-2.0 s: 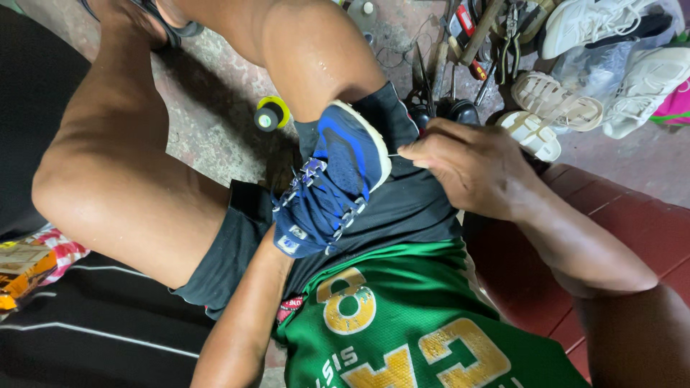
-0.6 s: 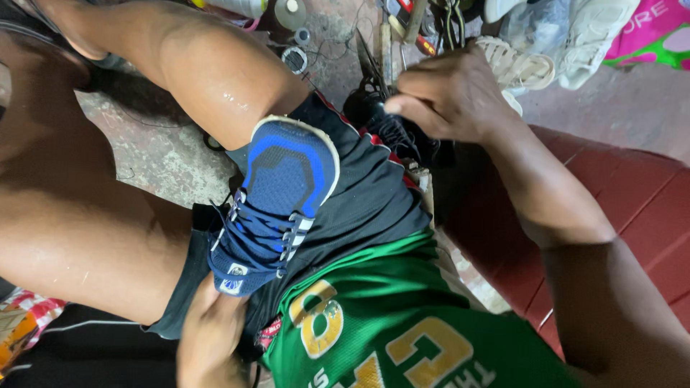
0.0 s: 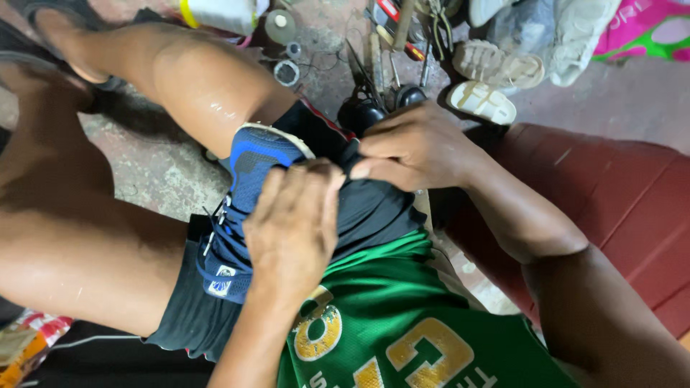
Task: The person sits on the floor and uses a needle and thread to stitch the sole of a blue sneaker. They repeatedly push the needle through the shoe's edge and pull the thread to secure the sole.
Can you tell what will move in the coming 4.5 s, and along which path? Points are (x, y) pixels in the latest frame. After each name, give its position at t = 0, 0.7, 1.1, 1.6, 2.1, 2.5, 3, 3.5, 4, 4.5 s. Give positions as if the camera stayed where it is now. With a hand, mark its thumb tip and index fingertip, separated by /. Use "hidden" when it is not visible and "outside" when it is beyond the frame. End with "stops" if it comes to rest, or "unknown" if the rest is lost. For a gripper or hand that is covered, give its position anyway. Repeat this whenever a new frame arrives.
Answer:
blue sneaker: (246, 205) (246, 205) (246, 205) (246, 205) (246, 205) (246, 205) (246, 205) (246, 205) (266, 175) (272, 198)
wooden-handled stitching awl: hidden hidden hidden (346, 152) (373, 153) (375, 172) (328, 208) (325, 215) (322, 223) hidden
thin dark thread: hidden (360, 167) (358, 171) (364, 166) (370, 162) (375, 158) (249, 235) (235, 230) (311, 232) hidden
left hand: (337, 177)/(335, 166) (349, 195)/(338, 171) (341, 172)/(336, 160) (311, 198)/(299, 171) (288, 200)/(269, 153) (248, 209)/(216, 174) (200, 268)/(139, 233) (198, 252)/(159, 217) (317, 224)/(280, 173) (336, 214)/(282, 153)
right hand: (356, 180)/(374, 163) (370, 168)/(370, 180) (361, 168)/(369, 178) (320, 187)/(303, 144) (342, 178)/(325, 159) (342, 198)/(342, 195) (290, 215)/(269, 197) (321, 237)/(323, 239) (310, 241)/(310, 219) unknown

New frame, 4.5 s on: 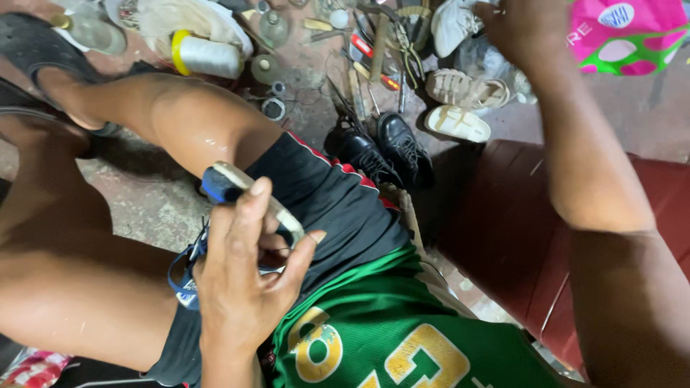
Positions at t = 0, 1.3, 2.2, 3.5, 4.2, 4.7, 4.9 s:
blue sneaker: (246, 221) (265, 211) (257, 216) (253, 211) (249, 220) (251, 217) (260, 215)
thin dark thread: hidden hidden hidden hidden hidden (297, 244) (310, 218)
left hand: (316, 233)/(256, 181) (200, 299)/(204, 287) (193, 358)/(197, 368) (241, 260)/(241, 251) (237, 274)/(222, 257) (266, 269)/(260, 257) (275, 270)/(272, 263)

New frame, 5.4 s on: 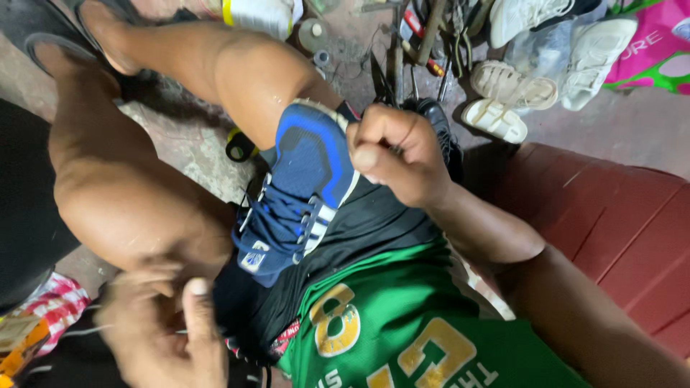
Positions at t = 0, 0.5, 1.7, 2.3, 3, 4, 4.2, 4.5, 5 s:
blue sneaker: (298, 192) (310, 183) (281, 240) (311, 210) (329, 179) (320, 187) (318, 185) (321, 191) (323, 192)
wooden-handled stitching awl: hidden (409, 163) (350, 259) hidden hidden (413, 155) (420, 154) (423, 160) (414, 167)
thin dark thread: (408, 129) (173, 259) stops
left hand: (212, 274)/(185, 258) (365, 214)/(285, 113) (335, 306)/(252, 182) (346, 242)/(292, 147) (362, 188)/(317, 113) (265, 249)/(283, 229) (234, 221)/(295, 180) (259, 214)/(313, 173) (266, 230)/(312, 183)
right hand: (358, 157)/(372, 164) (418, 136)/(395, 165) (355, 262)/(318, 260) (387, 221)/(356, 212) (388, 180)/(369, 174) (400, 161)/(386, 158) (405, 161)/(390, 160) (405, 167)/(389, 164) (395, 163)/(382, 158)

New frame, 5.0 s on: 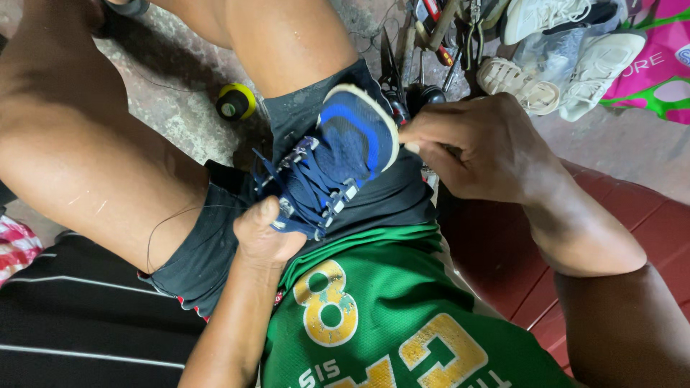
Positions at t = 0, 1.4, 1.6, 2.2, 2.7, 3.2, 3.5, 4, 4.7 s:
blue sneaker: (329, 164) (318, 155) (319, 145) (324, 139) (315, 141) (320, 153) (325, 161) (297, 162) (330, 146)
wooden-handled stitching awl: (437, 145) (435, 114) stops
left hand: (265, 197)/(316, 153) (138, 279)/(125, 273) (279, 232)/(290, 201) (279, 232)/(273, 222) (268, 225)/(273, 222) (298, 227)/(295, 219) (311, 216)/(310, 197) (300, 187)/(295, 167) (281, 242)/(276, 232)
right hand: (417, 138)/(404, 131) (307, 191)/(335, 176) (308, 187)/(335, 175) (298, 195)/(317, 174) (289, 218)/(289, 188) (295, 242)/(288, 220) (301, 250)/(301, 233) (373, 205)/(381, 161) (292, 233)/(281, 202)

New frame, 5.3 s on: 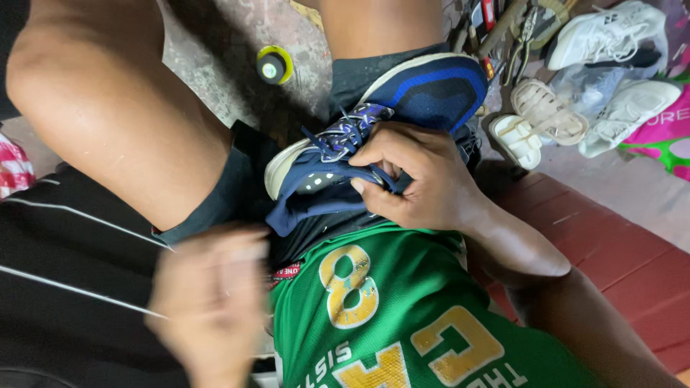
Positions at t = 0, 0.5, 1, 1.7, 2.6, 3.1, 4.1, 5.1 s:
blue sneaker: (372, 135) (371, 145) (381, 141) (375, 129) (394, 124) (389, 125) (379, 130) (354, 155)
left hand: (239, 247)/(241, 237) (336, 239)/(242, 161) (346, 222)/(344, 194) (316, 197)/(311, 180) (285, 186)/(294, 181) (325, 197)/(314, 191) (321, 205)/(322, 205) (347, 178)/(343, 165)
right hand: (360, 184)/(361, 163) (418, 136)/(424, 123) (398, 140)/(402, 123) (357, 152)/(363, 137) (351, 165)/(354, 146) (354, 169)/(360, 149) (330, 203)/(331, 183) (503, 157)/(501, 115)

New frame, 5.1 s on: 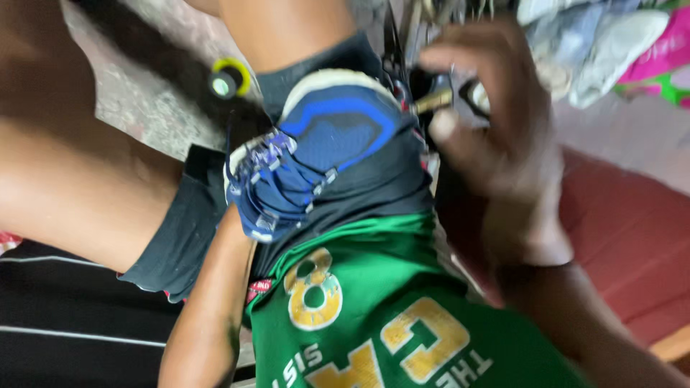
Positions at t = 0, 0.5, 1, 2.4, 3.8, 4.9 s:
blue sneaker: (310, 153) (283, 159) (288, 157) (283, 159) (281, 162) (304, 160)
wooden-handled stitching awl: (429, 102) (385, 128) (385, 119) (366, 123) hidden hidden
left hand: (307, 179)/(302, 165) (294, 168)/(291, 156) (293, 167)/(290, 155) (291, 162)/(291, 151) (279, 175)/(281, 164) (247, 221)/(227, 198)
right hand: (412, 152)/(409, 102) (409, 128)/(394, 125) (413, 117)/(396, 114) (400, 120)/(378, 117) (368, 122)/(382, 106) (404, 128)/(449, 111)

